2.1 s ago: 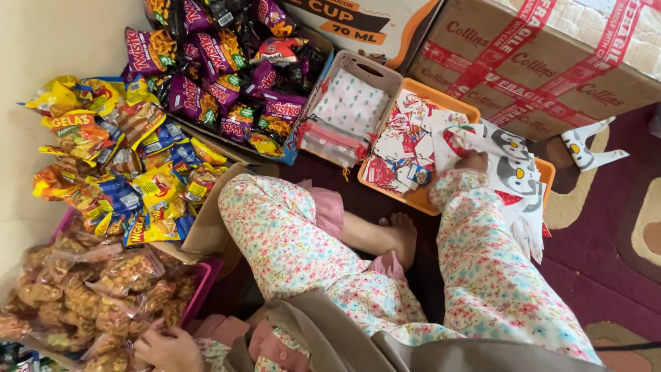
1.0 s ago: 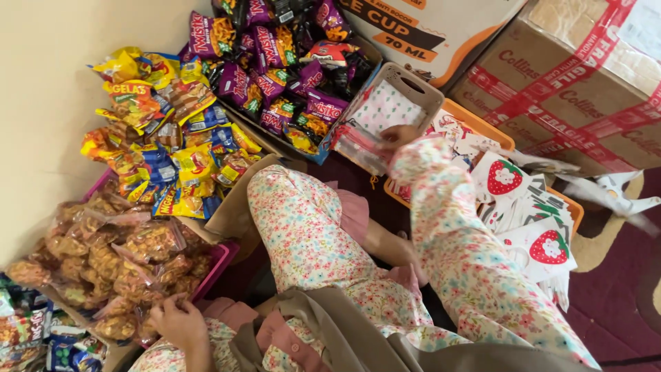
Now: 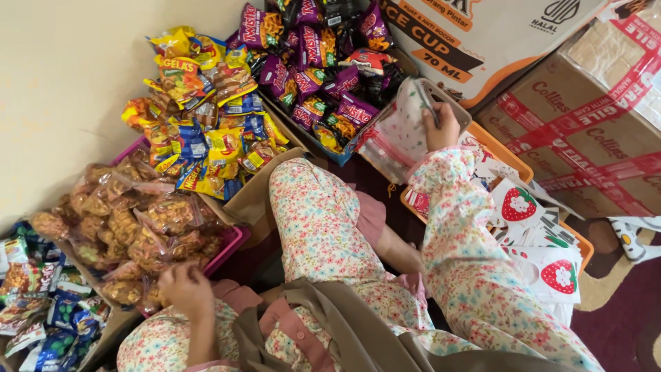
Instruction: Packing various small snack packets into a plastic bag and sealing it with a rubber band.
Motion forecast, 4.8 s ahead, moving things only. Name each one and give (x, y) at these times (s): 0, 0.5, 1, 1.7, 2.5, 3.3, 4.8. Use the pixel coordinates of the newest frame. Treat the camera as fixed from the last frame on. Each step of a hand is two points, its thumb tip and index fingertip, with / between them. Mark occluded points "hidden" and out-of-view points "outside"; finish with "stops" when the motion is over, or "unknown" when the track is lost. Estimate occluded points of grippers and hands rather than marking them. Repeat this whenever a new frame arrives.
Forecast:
translucent patterned drawstring bag: (406, 122) (307, 166) (300, 181) (311, 127) (324, 100) (296, 113) (176, 132)
left hand: (192, 265)/(193, 259) (297, 169)/(269, 149) (280, 169)/(256, 160) (283, 149)/(286, 106) (303, 108)/(303, 71) (296, 126)/(290, 81) (138, 167)/(117, 139)
right hand: (425, 111)/(426, 112) (314, 181)/(317, 173) (301, 173)/(303, 174) (375, 73)/(378, 63) (378, 54)/(379, 34) (339, 125)/(363, 93) (224, 71)/(216, 55)

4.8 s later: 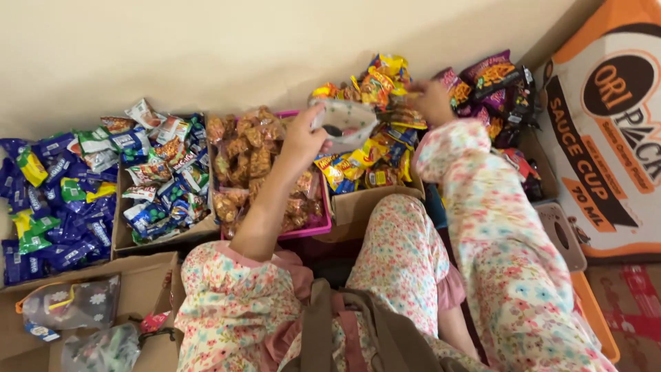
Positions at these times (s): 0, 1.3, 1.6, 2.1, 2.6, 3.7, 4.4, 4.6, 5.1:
translucent patterned drawstring bag: (346, 122) (354, 132) (353, 150) (276, 119) (154, 161) (139, 197) (132, 198) (126, 196) (102, 192)
yellow Gelas snack packet: (398, 100) (374, 133) (348, 136) (272, 113) (141, 156) (128, 195) hidden hidden hidden
small white and orange snack packet: hidden hidden hidden hidden hidden (171, 153) (122, 180) (146, 191) (103, 189)
left hand: (322, 131)/(322, 103) (351, 144)/(356, 114) (351, 149)/(360, 117) (265, 123)/(254, 87) (129, 173)/(109, 138) (119, 212)/(103, 186) (129, 196)/(116, 166) (125, 199)/(112, 170) (77, 209)/(63, 182)
right hand: (403, 101)/(405, 88) (377, 144)/(366, 133) (360, 138)/(361, 136) (285, 89)/(290, 90) (236, 167)/(231, 166) (175, 166)/(174, 151) (142, 192)/(131, 193) (136, 181)/(130, 191) (124, 166)/(96, 165)

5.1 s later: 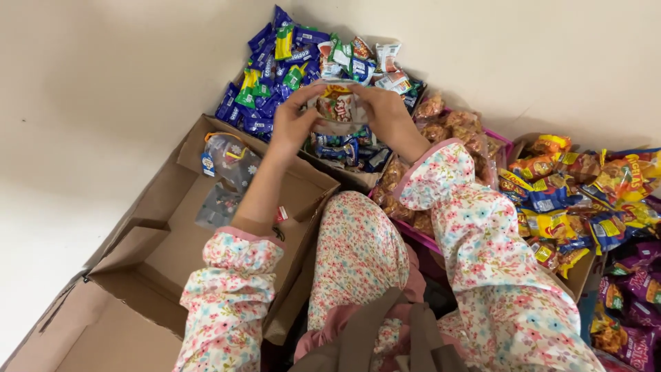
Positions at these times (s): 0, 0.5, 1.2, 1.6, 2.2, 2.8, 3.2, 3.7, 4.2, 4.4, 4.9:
translucent patterned drawstring bag: (337, 110) (339, 114) (320, 107) (322, 110) (325, 116) (361, 128) (422, 147) (513, 172) (564, 210) (560, 213) (577, 220)
small white and orange snack packet: (340, 107) (341, 114) (324, 110) (325, 113) (324, 120) hidden hidden hidden hidden hidden hidden
blue wafer packet: hidden hidden hidden (287, 122) (319, 96) (357, 112) (416, 135) (521, 157) (574, 206) (575, 215) (588, 220)
left hand: (315, 110)/(325, 85) (291, 140)/(294, 132) (308, 138)/(296, 127) (291, 133)/(293, 131) (321, 97)/(310, 81) (359, 121)/(353, 110) (390, 140)/(391, 132) (513, 140)/(497, 141) (588, 180)/(571, 178) (600, 189)/(586, 187) (622, 211)/(605, 205)
right hand: (364, 100)/(348, 85) (360, 106)/(346, 96) (346, 97)/(326, 88) (344, 100)/(329, 89) (344, 105)/(332, 99) (363, 123)/(363, 108) (442, 136)/(443, 126) (557, 175)/(566, 167) (601, 195)/(598, 193) (592, 209)/(619, 204) (582, 213)/(613, 206)

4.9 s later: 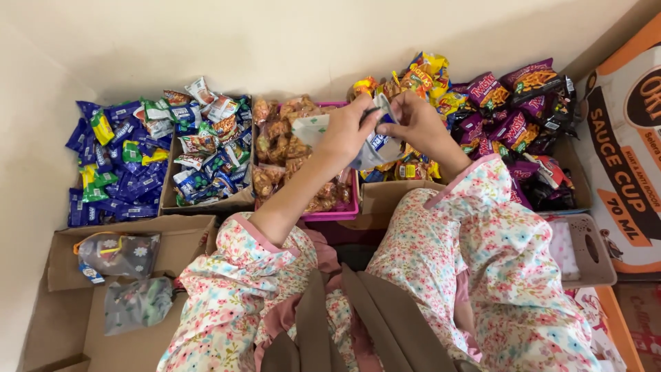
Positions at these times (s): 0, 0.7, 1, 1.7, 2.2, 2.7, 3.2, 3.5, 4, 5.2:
translucent patterned drawstring bag: (374, 138) (372, 133) (380, 140) (376, 129) (378, 132) (428, 143) (429, 198) (458, 227) (461, 246) (468, 241)
blue wafer packet: (380, 134) (380, 121) (382, 129) (374, 127) (374, 123) hidden hidden hidden hidden hidden
left hand: (384, 116)/(375, 118) (368, 106)/(364, 110) (377, 106)/(373, 110) (363, 94)/(358, 99) (363, 101)/(357, 103) (395, 98)/(405, 118) (441, 178)/(443, 164) (477, 214)/(468, 208) (494, 237)/(481, 230) (490, 226)/(484, 224)
right hand: (378, 131)/(394, 114) (393, 118)/(397, 107) (387, 108)/(384, 111) (403, 109)/(403, 93) (426, 123)/(428, 129) (516, 97)/(503, 109) (534, 160)/(523, 176) (579, 171)/(568, 190) (641, 242)/(610, 247) (572, 300)/(582, 304)

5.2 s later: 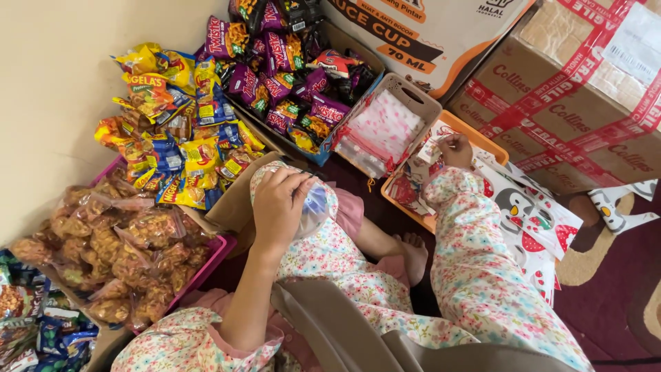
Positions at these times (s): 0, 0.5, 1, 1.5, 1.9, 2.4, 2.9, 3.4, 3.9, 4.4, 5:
translucent patterned drawstring bag: (310, 207) (308, 205) (295, 211) (285, 208) (287, 206) (278, 211) (266, 208) (267, 208) (254, 179) (246, 197) (254, 205)
small white gift tag: (438, 153) (415, 132) (327, 151) (278, 169) (284, 164) (271, 119) (269, 167) (273, 185) (280, 164) (269, 200) hidden
left hand: (313, 180)/(310, 180) (310, 179)/(310, 179) (297, 177)/(295, 175) (278, 172)/(277, 174) (279, 174)/(278, 175) (271, 172)/(270, 176) (267, 172)/(266, 175) (268, 176)/(265, 178) (239, 199)/(235, 198) (233, 177)/(241, 182) (249, 182)/(256, 178)
right hand: (441, 140)/(447, 137) (422, 132)/(434, 118) (322, 133)/(319, 126) (268, 171)/(255, 153) (277, 138)/(278, 132) (284, 113)/(280, 119) (264, 166)/(260, 154) (271, 176)/(263, 160) (274, 144)/(269, 152) (278, 180)/(273, 169) (219, 143)/(215, 147)

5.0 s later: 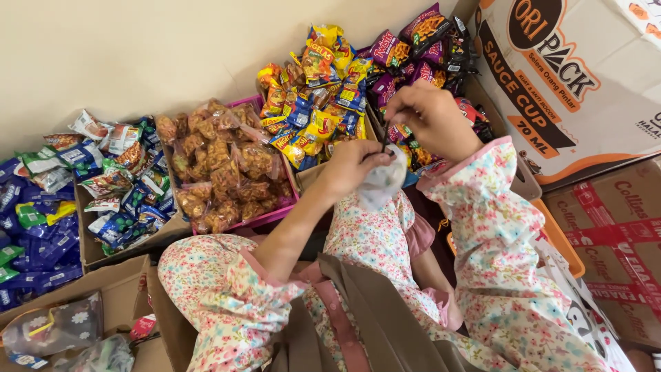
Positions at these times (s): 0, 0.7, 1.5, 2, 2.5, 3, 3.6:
translucent patterned drawstring bag: (381, 178) (377, 175) (363, 196) (373, 171) (375, 179) (360, 177) (187, 197)
left hand: (388, 159)/(390, 160) (382, 146)/(377, 148) (385, 144)/(390, 150) (384, 144)/(379, 149) (378, 165)/(383, 155) (366, 159)/(356, 154) (176, 182)/(163, 202)
right hand: (390, 117)/(387, 118) (373, 156)/(380, 147) (379, 147)/(380, 140) (457, 110)/(444, 135) (452, 100)/(440, 124) (435, 86)/(423, 102) (311, 146)/(305, 145)

